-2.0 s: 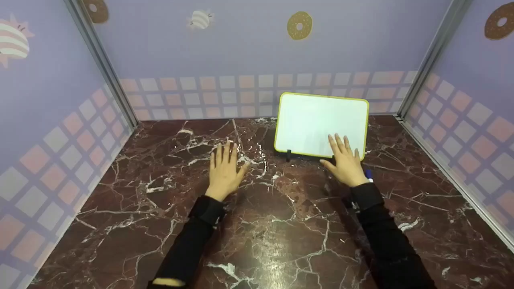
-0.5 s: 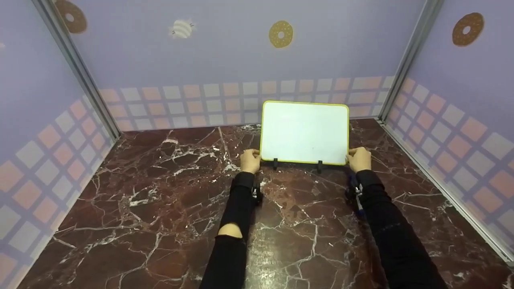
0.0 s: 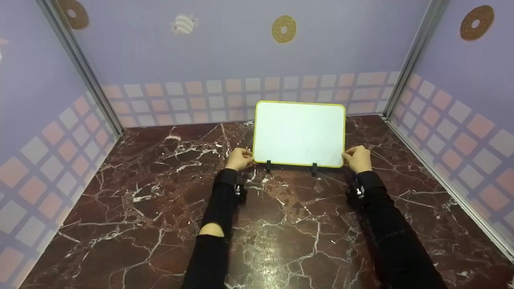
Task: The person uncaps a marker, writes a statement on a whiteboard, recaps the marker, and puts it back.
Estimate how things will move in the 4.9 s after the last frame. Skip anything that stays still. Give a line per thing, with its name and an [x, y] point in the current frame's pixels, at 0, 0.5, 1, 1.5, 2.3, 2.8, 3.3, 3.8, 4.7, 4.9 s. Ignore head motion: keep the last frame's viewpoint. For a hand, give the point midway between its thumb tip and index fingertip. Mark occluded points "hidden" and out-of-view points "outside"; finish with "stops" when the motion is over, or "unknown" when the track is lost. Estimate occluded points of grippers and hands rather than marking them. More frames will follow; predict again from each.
yellow-framed whiteboard: [300, 134] [284, 141] [270, 152] [266, 155] stops
white marker with blue end: [359, 187] [359, 187] [359, 187] [359, 187] [359, 187] [359, 187] [360, 193] [359, 170] [305, 161] [292, 170]
blue marker cap: [357, 173] [357, 173] [357, 173] [357, 173] [357, 173] [357, 173] [357, 174] [354, 149] [292, 153] [278, 166]
left hand: [253, 154] [235, 166] [221, 182] [216, 187] [196, 157] [192, 153] [192, 154] [192, 153] [235, 154] [250, 163]
right hand: [340, 151] [327, 157] [316, 166] [313, 171] [347, 164] [357, 182] [356, 184] [356, 165] [308, 160] [295, 168]

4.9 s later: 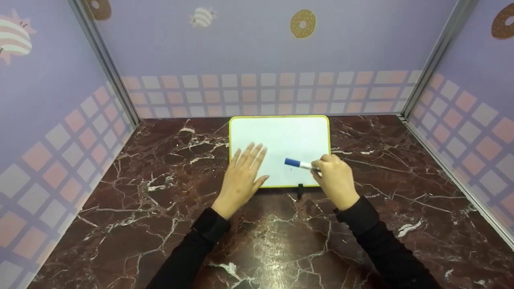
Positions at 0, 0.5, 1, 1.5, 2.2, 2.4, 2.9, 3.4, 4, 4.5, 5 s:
white marker with blue end: [310, 167] [293, 181] [292, 181] [293, 177] [301, 172] [302, 171] [300, 173] [300, 174] [298, 176] [287, 182] [284, 186]
blue marker cap: [292, 162] [276, 182] [275, 181] [273, 178] [229, 153] [212, 154] [199, 175] hidden hidden [194, 185] [194, 185]
left hand: [264, 159] [273, 180] [272, 178] [270, 176] [228, 151] [211, 151] [190, 169] [192, 176] [230, 152] [280, 183] [279, 186]
right hand: [309, 166] [291, 178] [290, 178] [294, 175] [301, 170] [302, 170] [300, 172] [300, 172] [298, 174] [288, 181] [284, 185]

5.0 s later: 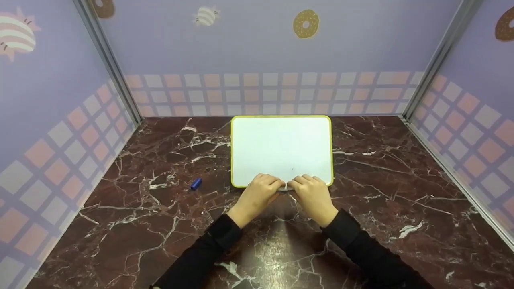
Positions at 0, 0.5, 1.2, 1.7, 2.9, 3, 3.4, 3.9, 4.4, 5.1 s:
white marker with blue end: [286, 185] [290, 179] [295, 178] [294, 174] [268, 145] [267, 145] [265, 147] [267, 151] stops
left hand: [281, 186] [274, 177] [276, 177] [265, 162] [230, 147] stops
right hand: [285, 185] [291, 170] [285, 175] [289, 168] [258, 139] [257, 139] [256, 142] [258, 147] [257, 145] [262, 144]

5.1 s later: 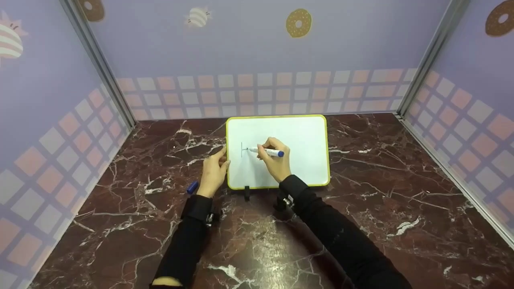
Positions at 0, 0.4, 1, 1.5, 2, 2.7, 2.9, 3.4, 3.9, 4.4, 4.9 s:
white marker with blue end: [266, 151] [266, 147] [266, 154] [270, 153] [271, 150] [273, 155] [276, 152] [277, 145] [276, 145] [276, 154] [282, 147]
right hand: [257, 145] [256, 141] [260, 149] [263, 148] [263, 145] [266, 149] [269, 146] [268, 140] [268, 140] [270, 149] [274, 142]

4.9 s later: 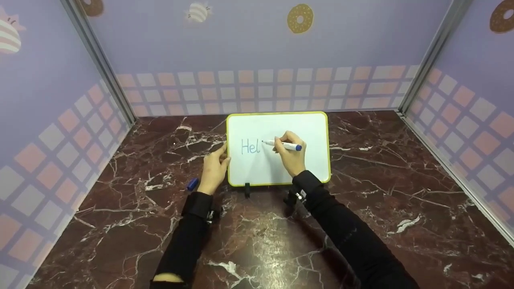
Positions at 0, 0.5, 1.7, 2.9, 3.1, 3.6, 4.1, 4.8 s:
white marker with blue end: [283, 144] [282, 144] [290, 146] [305, 144] [305, 144] [304, 145] [307, 143] [310, 144]
right hand: [274, 139] [274, 138] [282, 141] [298, 139] [299, 139] [298, 140] [301, 138] [304, 139]

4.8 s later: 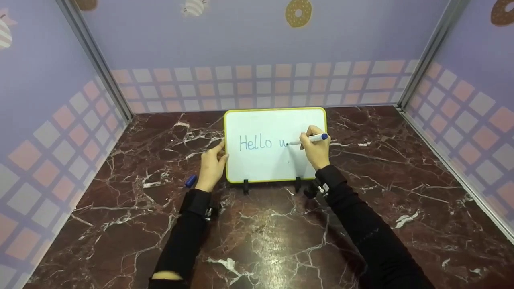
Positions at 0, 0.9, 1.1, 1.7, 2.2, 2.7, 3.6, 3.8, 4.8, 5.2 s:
white marker with blue end: [308, 140] [312, 139] [314, 139] [312, 138] [318, 138] [320, 140] [325, 137] [326, 135] [327, 141] [333, 139]
right hand: [302, 135] [306, 134] [309, 134] [307, 133] [313, 133] [315, 135] [320, 131] [320, 130] [322, 136] [328, 134]

